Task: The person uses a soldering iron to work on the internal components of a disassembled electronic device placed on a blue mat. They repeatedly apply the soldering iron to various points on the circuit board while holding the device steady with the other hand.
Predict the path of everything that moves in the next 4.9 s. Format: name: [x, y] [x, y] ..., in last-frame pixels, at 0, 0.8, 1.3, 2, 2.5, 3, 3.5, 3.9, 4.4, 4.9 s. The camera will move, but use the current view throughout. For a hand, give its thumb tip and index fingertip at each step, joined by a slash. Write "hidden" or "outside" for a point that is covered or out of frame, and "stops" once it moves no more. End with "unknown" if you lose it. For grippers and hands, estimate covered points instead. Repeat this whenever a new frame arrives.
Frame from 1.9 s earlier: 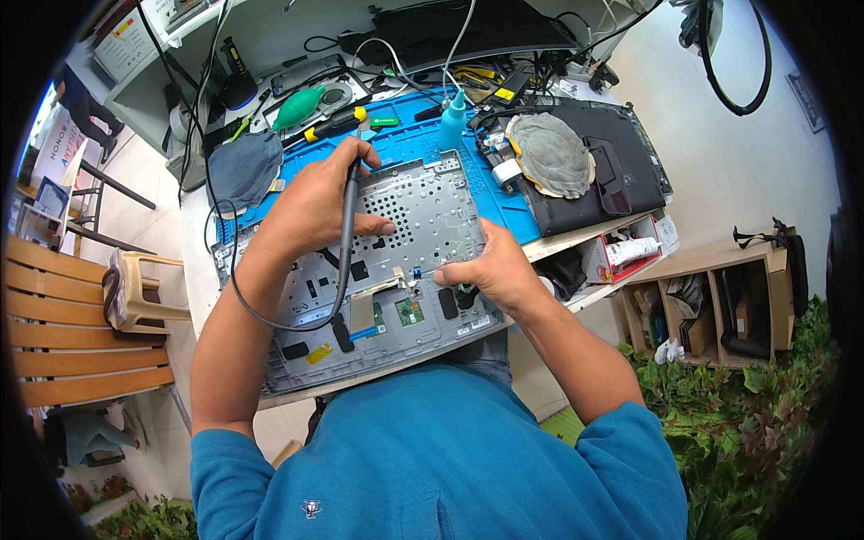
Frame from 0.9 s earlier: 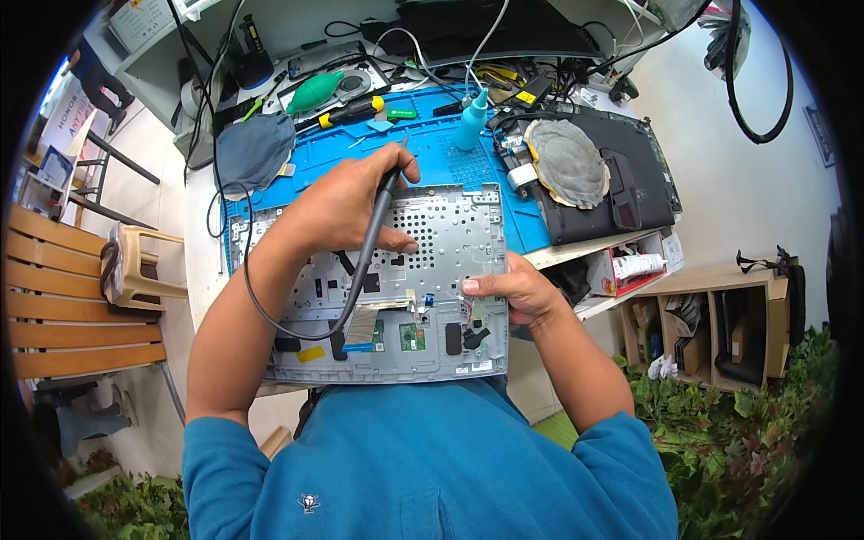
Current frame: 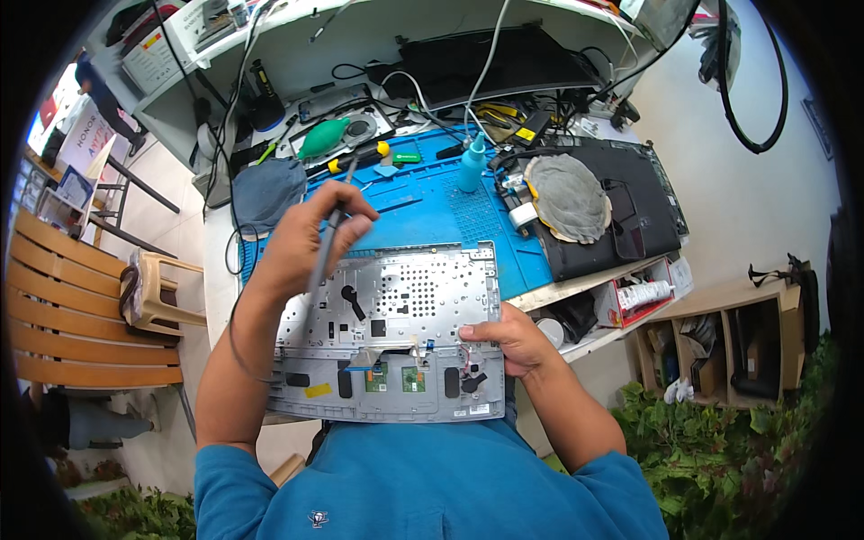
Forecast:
silver laptop keyboard chassis: [382, 331] [376, 324] [352, 261] [339, 252] [338, 252] [354, 261] [349, 251] [352, 254] stops
black corded soldering iron: [327, 243] [280, 267] [264, 234] [278, 281] [282, 284] [278, 237] [291, 251] [272, 264] [220, 286] [207, 261]
left hand: [368, 230]/[362, 211] [325, 260]/[310, 242] [295, 218]/[281, 204] [318, 270]/[307, 248] [322, 275]/[313, 254] [311, 222]/[301, 207] [324, 240]/[315, 223] [299, 258]/[288, 239] [234, 267]/[231, 255] [223, 252]/[218, 237]
right hand: [462, 334]/[443, 303] [464, 321]/[446, 292] [428, 219]/[408, 207] [400, 202]/[413, 177] [397, 201]/[419, 163] [416, 216]/[439, 176] [409, 201]/[427, 165] [413, 204]/[433, 176] [414, 206]/[435, 177] [416, 205]/[437, 183]

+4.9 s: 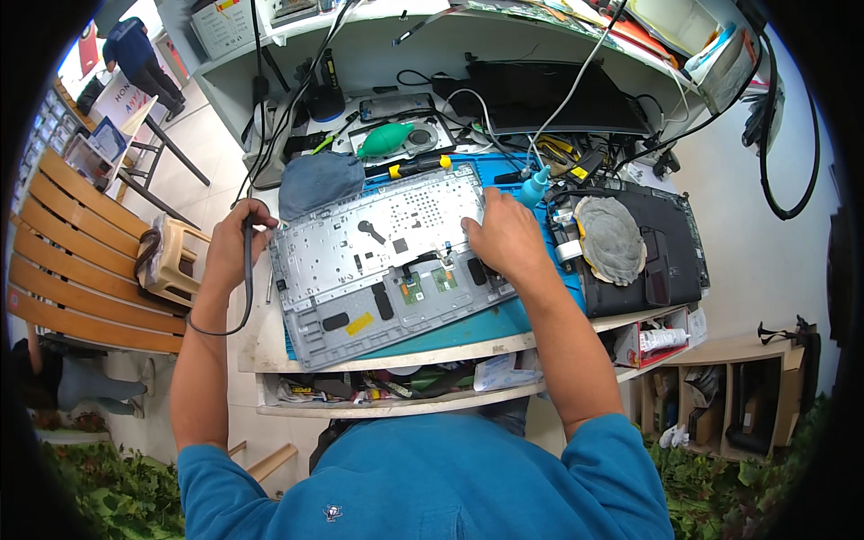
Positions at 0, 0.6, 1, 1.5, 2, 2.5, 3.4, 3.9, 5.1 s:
black corded soldering iron: [247, 240] [261, 220] [260, 227] [317, 255] [356, 207] [361, 205] [364, 207] [364, 208] [396, 227]
left hand: [264, 234]/[263, 218] [269, 203]/[269, 188] [275, 197]/[274, 187] [365, 216]/[377, 208] [415, 206]/[414, 195] [411, 217]/[406, 213] [415, 220]/[406, 217] [416, 220]/[409, 217] [431, 218]/[438, 203]
right hand: [468, 223]/[491, 205] [469, 230]/[492, 216] [480, 244]/[472, 221] [470, 257]/[445, 234] stops

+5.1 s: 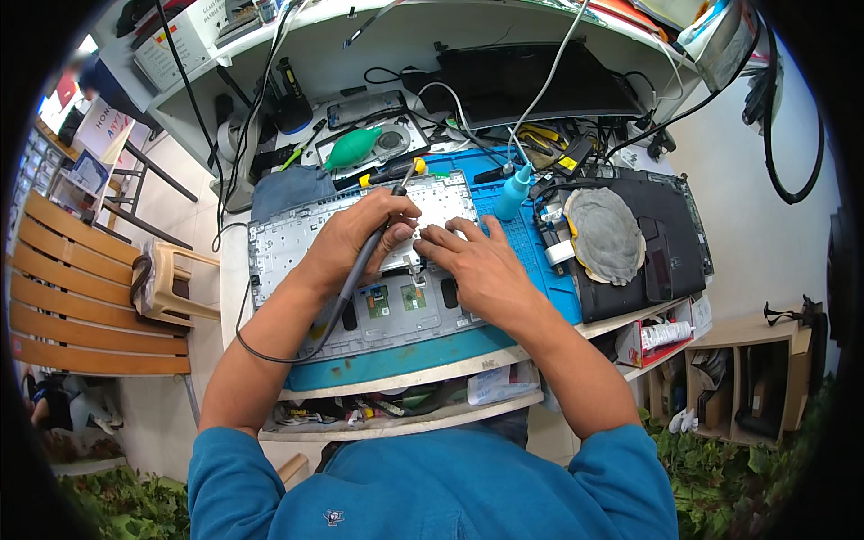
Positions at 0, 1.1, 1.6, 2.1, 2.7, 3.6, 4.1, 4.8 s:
silver laptop keyboard chassis: [367, 266] [367, 266] [367, 266] [366, 270] [360, 272] [372, 298] [392, 317] [392, 312]
black corded soldering iron: [370, 246] [300, 245] [256, 288] [245, 329] [245, 336] [238, 359] [265, 383] [283, 397]
left hand: [406, 232]/[412, 216] [347, 218]/[359, 197] [289, 255]/[299, 231] [261, 309]/[264, 290] [253, 313]/[262, 294] [252, 333]/[251, 321] [286, 366]/[278, 353] [295, 387]/[294, 381]
right hand: [456, 269]/[424, 242] [463, 267]/[429, 250] [471, 269]/[436, 244] [496, 267]/[501, 232] [495, 268]/[503, 235] [507, 275]/[518, 249] [523, 288]/[530, 258] [333, 423]/[319, 364]

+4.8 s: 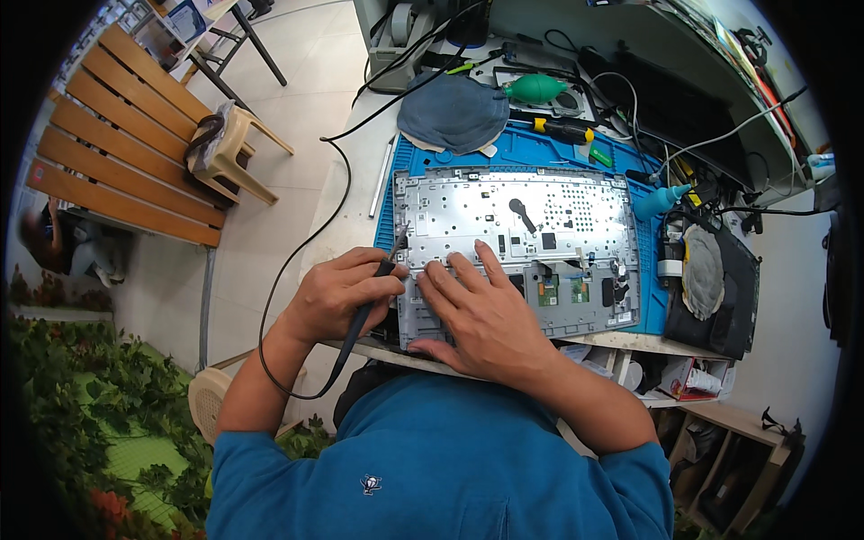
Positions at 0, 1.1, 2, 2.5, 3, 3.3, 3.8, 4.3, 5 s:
black corded soldering iron: [369, 300] [371, 296] [318, 260] [319, 227] [333, 226] [340, 225] [342, 224] [342, 219] [347, 202]
left hand: [384, 294]/[396, 286] [381, 294]/[398, 284] [359, 255]/[359, 235] [373, 230]/[369, 240] [387, 232]/[381, 245] [394, 235]/[387, 247] [397, 235]/[389, 248] [399, 234]/[390, 247] [396, 224]/[388, 238]

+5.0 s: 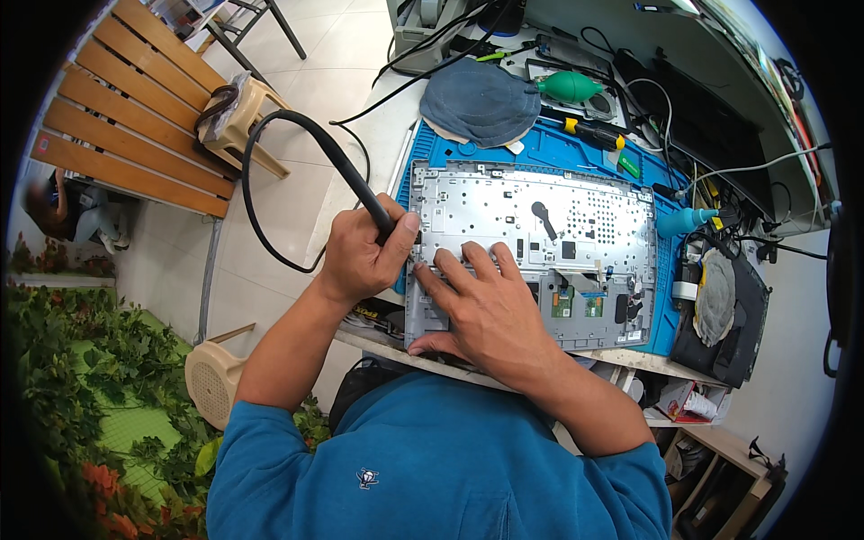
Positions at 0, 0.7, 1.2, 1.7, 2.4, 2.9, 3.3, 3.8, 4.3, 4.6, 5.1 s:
black corded soldering iron: [360, 189] [322, 210] [316, 213] [319, 215] [337, 196] [357, 129] [330, 91] hidden hidden hidden hidden
left hand: [411, 217]/[402, 231] [383, 212]/[377, 228] [383, 214]/[375, 230] [386, 219]/[379, 233] [414, 193]/[409, 176] [422, 145]/[421, 134] [360, 81]/[389, 77] unknown

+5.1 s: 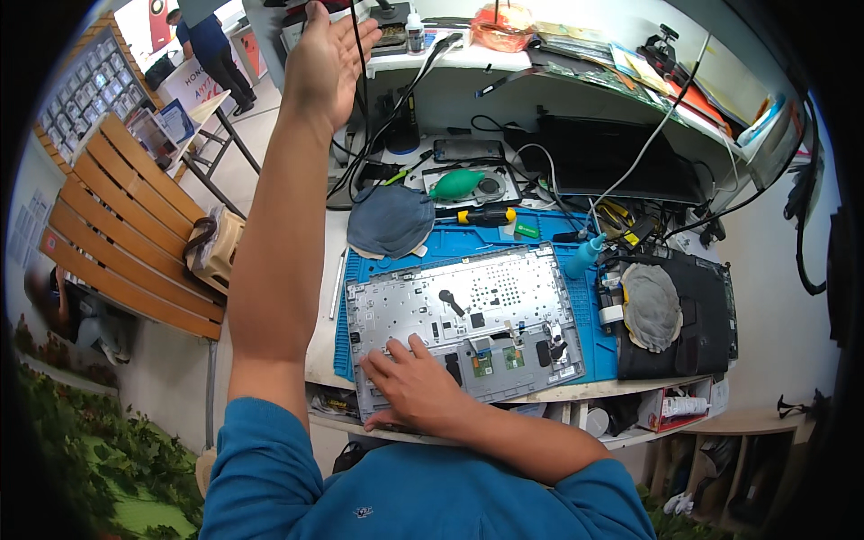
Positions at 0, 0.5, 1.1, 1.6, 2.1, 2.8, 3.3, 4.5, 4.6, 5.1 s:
left hand: [316, 9]/[346, 11] [435, 241]/[439, 231] [443, 237]/[441, 235] [442, 241]/[436, 240] [444, 238]/[440, 236] [352, 356]/[352, 349] [355, 360]/[355, 355] [349, 115]/[364, 107] [365, 58]/[374, 50] outside

